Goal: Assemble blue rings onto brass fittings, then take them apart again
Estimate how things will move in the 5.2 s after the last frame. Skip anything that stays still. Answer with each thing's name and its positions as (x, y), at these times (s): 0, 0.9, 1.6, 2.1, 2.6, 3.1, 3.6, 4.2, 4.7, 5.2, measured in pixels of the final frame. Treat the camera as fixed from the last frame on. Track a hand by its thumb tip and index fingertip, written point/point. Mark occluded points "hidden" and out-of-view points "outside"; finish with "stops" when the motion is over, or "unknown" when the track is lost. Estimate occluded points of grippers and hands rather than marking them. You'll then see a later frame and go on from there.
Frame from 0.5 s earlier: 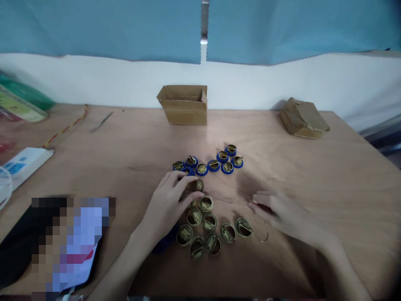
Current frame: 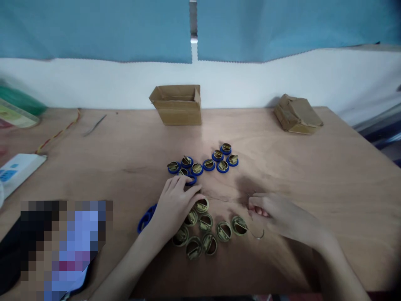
blue plastic ring: (191, 180) (158, 209) hidden hidden hidden hidden hidden hidden hidden hidden
brass fitting: (184, 172) (184, 172) (184, 172) (199, 186) (216, 212) (220, 202) (223, 205) (220, 208) (221, 208) (219, 197)
blue plastic ring: (182, 175) (182, 175) (185, 175) (205, 189) (217, 206) (219, 197) (221, 199) (221, 202) (221, 203) (217, 202)
right hand: (251, 210)/(260, 220) (238, 197)/(238, 206) (235, 199)/(232, 203) (225, 209)/(219, 203) (224, 218)/(224, 205) (231, 212)/(229, 197) (234, 210)/(231, 196) (232, 207)/(231, 201) (231, 205)/(230, 207) (232, 205)/(231, 197)

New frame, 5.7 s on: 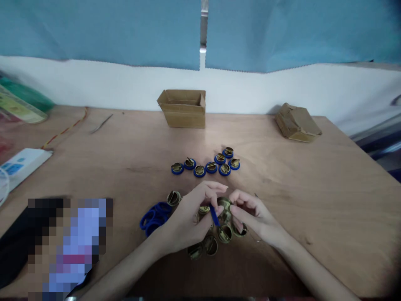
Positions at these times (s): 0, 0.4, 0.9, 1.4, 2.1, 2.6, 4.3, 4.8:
brass fitting: (225, 207) (230, 195) (222, 203) (223, 203) (221, 204) (225, 208) (160, 196) (160, 196)
blue plastic ring: (214, 216) (219, 221) (214, 218) (210, 217) (213, 219) (217, 226) (153, 195) (153, 214)
left hand: (217, 207)/(215, 211) (223, 213)/(226, 188) (222, 211)/(230, 192) (222, 210)/(232, 191) (226, 217)/(230, 193) (228, 221)/(234, 199) (158, 192)/(151, 199) (155, 219)/(162, 211)
right hand: (230, 206)/(231, 209) (236, 199)/(241, 204) (222, 217)/(230, 225) (223, 223)/(224, 212) (228, 217)/(230, 220) (231, 218)/(239, 233) (254, 186)/(259, 196) (244, 190)/(245, 198)

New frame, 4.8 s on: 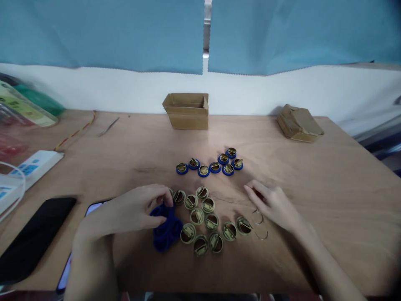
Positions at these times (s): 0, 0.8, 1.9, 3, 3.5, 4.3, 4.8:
brass fitting: (204, 170) (208, 171) (233, 196) (228, 208) (227, 202) (234, 194) (223, 204)
blue plastic ring: (204, 172) (209, 174) (229, 190) (228, 205) (225, 206) (207, 203) (216, 220)
left hand: (162, 217)/(168, 209) (205, 164)/(205, 169) (234, 202)/(230, 193) (233, 222)/(236, 200) (227, 218)/(232, 196) (214, 196)/(215, 186) (225, 211)/(229, 198)
right hand: (247, 188)/(248, 197) (244, 197)/(245, 206) (242, 197)/(235, 184) (240, 208)/(237, 210) (235, 217)/(234, 211) (238, 198)/(245, 210) (224, 221)/(232, 225)

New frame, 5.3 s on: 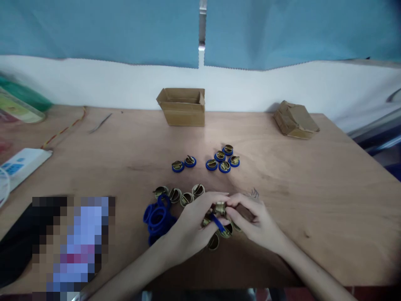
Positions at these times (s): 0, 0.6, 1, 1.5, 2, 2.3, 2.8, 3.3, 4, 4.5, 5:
brass fitting: (220, 208) (215, 200) (167, 175) (176, 180) (184, 185) stops
blue plastic ring: (217, 223) (212, 218) (169, 183) (185, 186) (163, 202) (161, 201) (174, 202) stops
brass fitting: (177, 165) (177, 165) (177, 165) (177, 165) (177, 165) (177, 165) (176, 166) (225, 202) (220, 201) (219, 206) (223, 204)
blue plastic ring: (177, 167) (177, 167) (177, 167) (177, 167) (177, 167) (177, 167) (178, 169) (232, 203) (217, 194) (217, 200) (221, 199)
left hand: (222, 216)/(230, 201) (213, 207)/(222, 191) (173, 177)/(173, 170) (185, 184)/(193, 182) (159, 213)/(164, 205) (163, 191)/(165, 196) (178, 165)/(179, 167) (221, 200)/(219, 205) (226, 214)/(218, 199) (235, 226)/(217, 204) (234, 225)/(224, 201)
right hand: (228, 209)/(227, 214) (241, 195)/(241, 215) (251, 185)/(246, 190) (240, 195)/(238, 200) (243, 189)/(245, 198) (242, 190)/(244, 199) (241, 193)/(244, 202) (223, 215)/(229, 214) (233, 204)/(229, 191) (229, 205)/(226, 199) (233, 202)/(231, 199)

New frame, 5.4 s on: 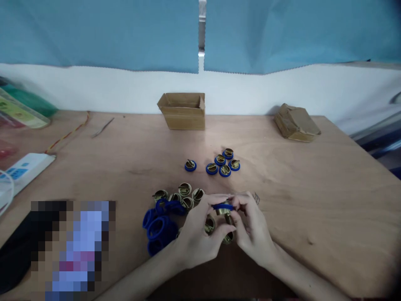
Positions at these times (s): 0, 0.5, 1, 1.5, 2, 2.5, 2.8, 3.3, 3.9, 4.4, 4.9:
brass fitting: (224, 210) (223, 199) (225, 203) (229, 203) (227, 198) (222, 206) (222, 207) (223, 208) (170, 185) (171, 183) (171, 187)
blue plastic ring: (224, 206) (222, 202) (222, 207) (221, 204) (218, 207) (215, 210) (213, 213) (214, 214) (160, 188) (164, 185) (151, 199)
left hand: (229, 223)/(228, 200) (222, 211)/(222, 192) (216, 206)/(218, 206) (220, 211)/(229, 199) (209, 198)/(221, 196) (221, 211)/(229, 204) (220, 213)/(228, 205) (221, 217)/(231, 206) (174, 190)/(173, 179) (174, 187)/(173, 179) (165, 202)/(164, 189)
right hand: (235, 209)/(233, 211) (232, 213)/(228, 211) (232, 206)/(229, 205) (233, 204)/(237, 211) (233, 205)/(239, 211) (221, 218)/(233, 225) (223, 220)/(231, 225) (227, 221)/(239, 234) (250, 189)/(251, 196) (252, 192)/(251, 199) (253, 200)/(263, 213)

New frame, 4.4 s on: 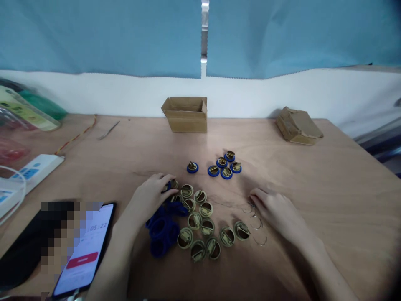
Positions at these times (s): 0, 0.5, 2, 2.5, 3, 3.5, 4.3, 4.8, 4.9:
blue plastic ring: (167, 186) (154, 200) (154, 220) stops
brass fitting: (192, 166) (192, 166) hidden (229, 204) (229, 207) (227, 207) (225, 208) stops
blue plastic ring: (192, 169) (192, 169) (243, 216) (227, 198) (227, 201) (225, 201) stops
left hand: (176, 189)/(175, 181) (168, 203)/(167, 191) (231, 226)/(249, 215) (226, 213)/(231, 196) (233, 219)/(223, 206) (233, 223)/(226, 202) (234, 226)/(227, 202) (233, 226)/(231, 199) (231, 225)/(229, 197)
right hand: (253, 195)/(252, 202) (254, 202)/(264, 216) (235, 217)/(229, 215) (234, 211)/(232, 194) (239, 209)/(236, 203) (235, 210)/(235, 200) (234, 210)/(233, 202) (233, 208)/(233, 209) (233, 209)/(233, 208)

